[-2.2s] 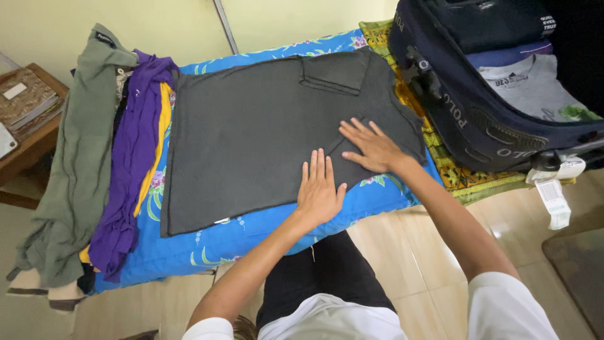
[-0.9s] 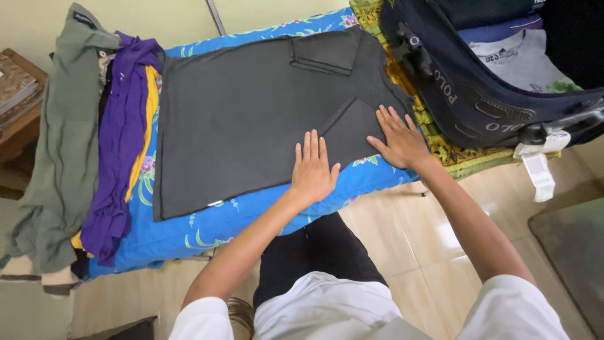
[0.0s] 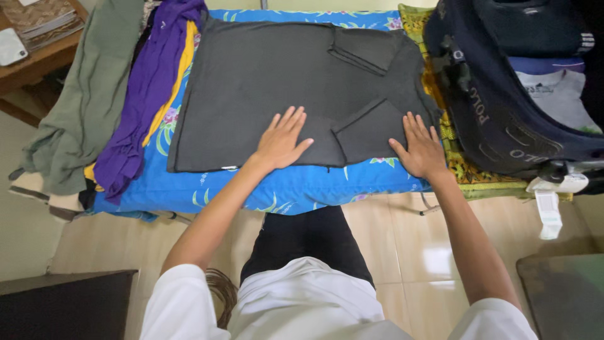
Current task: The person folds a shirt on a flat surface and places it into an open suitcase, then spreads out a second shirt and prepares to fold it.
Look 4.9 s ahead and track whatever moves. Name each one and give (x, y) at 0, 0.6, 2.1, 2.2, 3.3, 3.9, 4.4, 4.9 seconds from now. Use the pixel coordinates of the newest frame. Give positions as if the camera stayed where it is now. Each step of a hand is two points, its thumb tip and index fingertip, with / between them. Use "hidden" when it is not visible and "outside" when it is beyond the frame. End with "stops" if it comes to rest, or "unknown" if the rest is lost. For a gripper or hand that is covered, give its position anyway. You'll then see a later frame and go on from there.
left hand: (310, 143)/(303, 114) (209, 151)/(180, 126) (227, 96)/(211, 70) (223, 93)/(204, 69) (295, 88)/(286, 64) (290, 58)/(272, 48) (402, 80)/(407, 67) (415, 78)/(417, 76)
right hand: (391, 142)/(408, 116) (390, 137)/(406, 110) (347, 111)/(354, 91) (347, 112)/(355, 91) (347, 115)/(354, 94) (349, 114)/(358, 93) (421, 102)/(425, 94) (429, 103)/(431, 103)

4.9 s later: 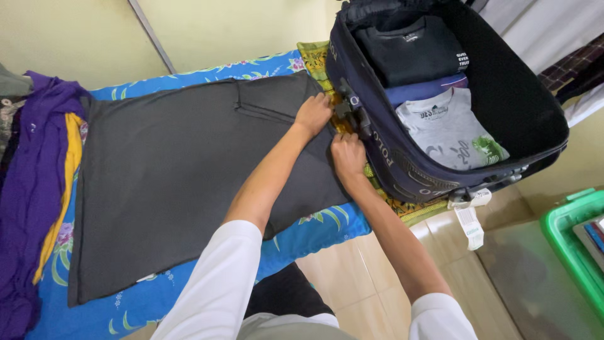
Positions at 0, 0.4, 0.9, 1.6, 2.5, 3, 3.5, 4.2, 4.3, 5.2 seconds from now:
left hand: (324, 116)/(326, 113) (326, 107)/(329, 101) (314, 126)/(320, 108) (277, 190)/(265, 160) (285, 227)/(265, 184) (243, 227)/(224, 194) (159, 248)/(132, 221) (124, 266)/(84, 244) (122, 266)/(82, 244) (86, 148)/(82, 138)
right hand: (341, 141)/(343, 140) (342, 143)/(344, 142) (314, 163)/(324, 144) (309, 166)/(321, 141) (278, 202)/(280, 171) (308, 202)/(315, 169) (309, 202)/(317, 169) (304, 201)/(311, 168) (303, 200)/(310, 167) (282, 108)/(277, 93)

